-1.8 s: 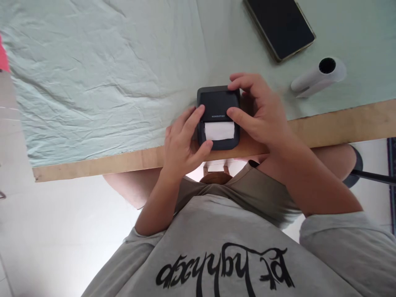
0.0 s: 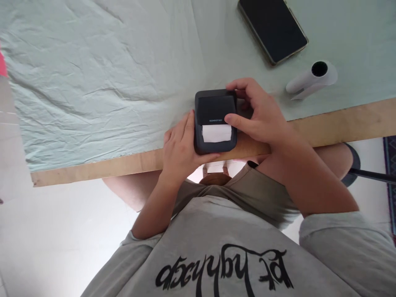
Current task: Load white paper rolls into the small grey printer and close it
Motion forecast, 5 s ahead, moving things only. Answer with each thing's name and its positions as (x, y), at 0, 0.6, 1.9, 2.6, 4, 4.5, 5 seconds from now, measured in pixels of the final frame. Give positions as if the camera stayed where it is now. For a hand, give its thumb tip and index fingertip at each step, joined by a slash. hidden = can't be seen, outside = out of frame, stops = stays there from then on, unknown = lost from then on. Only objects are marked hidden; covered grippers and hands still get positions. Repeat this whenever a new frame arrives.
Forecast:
white paper roll with narrow core: (217, 133) (217, 133) (217, 133) (217, 133) (227, 103) (273, 90) (254, 93)
left hand: (223, 156)/(195, 111) (224, 154)/(197, 112) (224, 153)/(200, 113) (210, 138)/(197, 112) (195, 137)/(199, 113) stops
right hand: (222, 120)/(222, 96) (234, 99)/(248, 102) (239, 118)/(228, 90) (232, 123)/(227, 97) (238, 108)/(239, 88) (245, 95)/(269, 89) (245, 105)/(252, 78)

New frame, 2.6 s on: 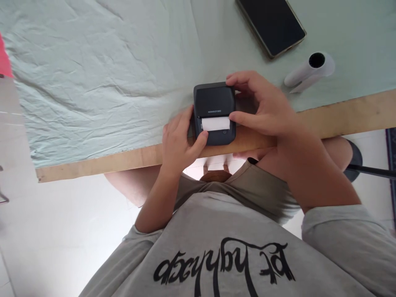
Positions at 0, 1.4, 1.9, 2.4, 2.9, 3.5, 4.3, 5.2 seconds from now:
white paper roll with narrow core: (215, 124) (224, 94) (271, 82) (253, 86) stops
white paper roll with wide black core: (307, 71) (307, 71) (307, 71) (307, 71) (306, 71) (321, 46) (211, 94) (212, 112)
left hand: (209, 131)/(195, 106) (193, 129)/(197, 107) (194, 129)/(196, 107) (194, 129)/(195, 107) (196, 128)/(196, 108) (197, 130)/(196, 108) (197, 129)/(197, 107) (201, 128)/(195, 108)
right hand: (230, 116)/(224, 90) (234, 99)/(236, 78) (243, 88)/(266, 82) (243, 99)/(249, 71) (283, 88)/(305, 54) (307, 55)/(323, 14) (209, 98)/(213, 104) (214, 118)/(218, 130)

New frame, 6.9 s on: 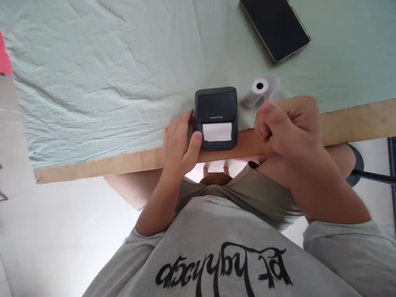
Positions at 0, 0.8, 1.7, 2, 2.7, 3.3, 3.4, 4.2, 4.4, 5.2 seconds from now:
left hand: (202, 133)/(197, 112) (199, 135)/(197, 107) (213, 138)/(210, 119) (213, 139)/(210, 118) (213, 140)/(210, 118) (218, 149)/(197, 108) (218, 153)/(198, 110) (220, 155)/(198, 110) (220, 154)/(199, 110) (211, 141)/(198, 113)
right hand: (260, 96)/(268, 139) (246, 126)/(248, 132) (223, 118)/(248, 141) (275, 114)/(257, 150) (269, 141)/(238, 158) (228, 121)/(254, 133) (229, 119)/(254, 130) (237, 126)/(246, 126) (237, 126)/(246, 126) (237, 99)/(247, 98)

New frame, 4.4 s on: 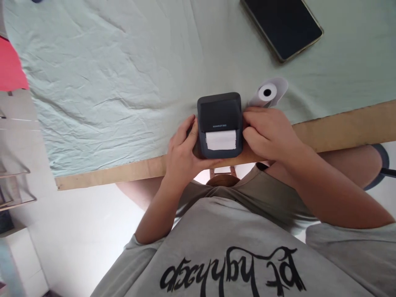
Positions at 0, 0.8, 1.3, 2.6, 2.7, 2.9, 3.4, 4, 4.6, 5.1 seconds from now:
white paper roll with narrow core: (264, 96) (264, 96) (264, 96) (264, 96) (264, 96) (264, 96) (264, 96) (262, 96) (243, 102) (221, 106)
white paper roll with wide black core: (221, 139) (221, 139) (220, 125) (375, 40) (369, 45) (331, 74) (316, 71) stops
left hand: (226, 160)/(203, 116) (216, 149)/(201, 119) (216, 149)/(200, 120) (202, 148)/(200, 120) (202, 148)/(200, 120) (202, 149)/(200, 120) (201, 149)/(200, 121) (204, 146)/(201, 119) (207, 147)/(201, 120) (207, 146)/(202, 120)
right hand: (242, 131)/(252, 131) (241, 107)/(252, 107) (229, 111)/(225, 115) (366, 32)/(351, 37) (347, 39)/(360, 38) (303, 70)/(325, 76) (294, 88)/(311, 51) (248, 105)/(257, 80) (242, 110)/(230, 87) (220, 114)/(218, 111)

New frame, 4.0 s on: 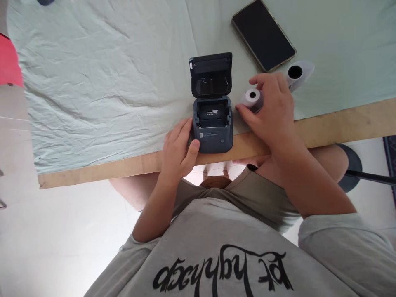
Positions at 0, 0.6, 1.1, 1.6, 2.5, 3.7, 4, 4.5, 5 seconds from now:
white paper roll with narrow core: (250, 100) (232, 100) (214, 106) (214, 118) (215, 124) (215, 133) stops
left hand: (198, 140)/(196, 118) (201, 141)/(196, 119) (201, 140)/(197, 119) (197, 139)/(195, 119) (211, 138)/(192, 98) (206, 120)/(191, 92) (204, 119)/(195, 100) (217, 153)/(198, 113) (221, 156)/(199, 116)
right hand: (238, 108)/(245, 86) (231, 108)/(221, 88) (213, 113)/(211, 110) (213, 124)/(214, 124) (226, 108)/(234, 70) (214, 122)/(209, 101) (215, 121)/(209, 98) (217, 117)/(209, 98) (233, 121)/(226, 83)

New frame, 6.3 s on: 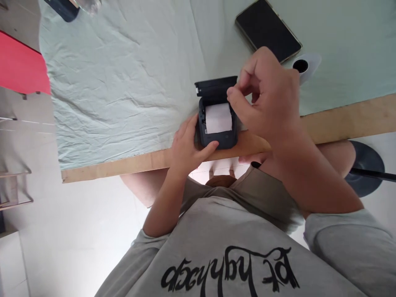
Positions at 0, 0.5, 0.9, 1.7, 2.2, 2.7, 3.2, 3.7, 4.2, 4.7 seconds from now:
white paper roll with narrow core: (218, 117) (219, 119) (246, 82) (251, 95) stops
white paper roll with wide black core: (301, 68) (301, 68) (301, 68) (301, 68) (294, 73) (299, 56) (220, 102) (217, 117) (218, 119) (216, 130)
left hand: (218, 141)/(202, 114) (220, 142)/(203, 114) (206, 139)/(204, 114) (210, 135)/(202, 114) (209, 135)/(202, 114) (210, 136)/(202, 114) (210, 135)/(202, 115) (202, 126)/(198, 104) (191, 41)/(211, 70) (254, 81)/(242, 92)
right hand: (232, 88)/(244, 92) (219, 117)/(220, 109) (229, 101)/(232, 79) (241, 105)/(244, 89) (281, 83)/(285, 59) (274, 83)/(296, 41) (222, 106)/(217, 104) (221, 123)/(220, 132) (220, 131)/(221, 138) (221, 133)/(223, 138)

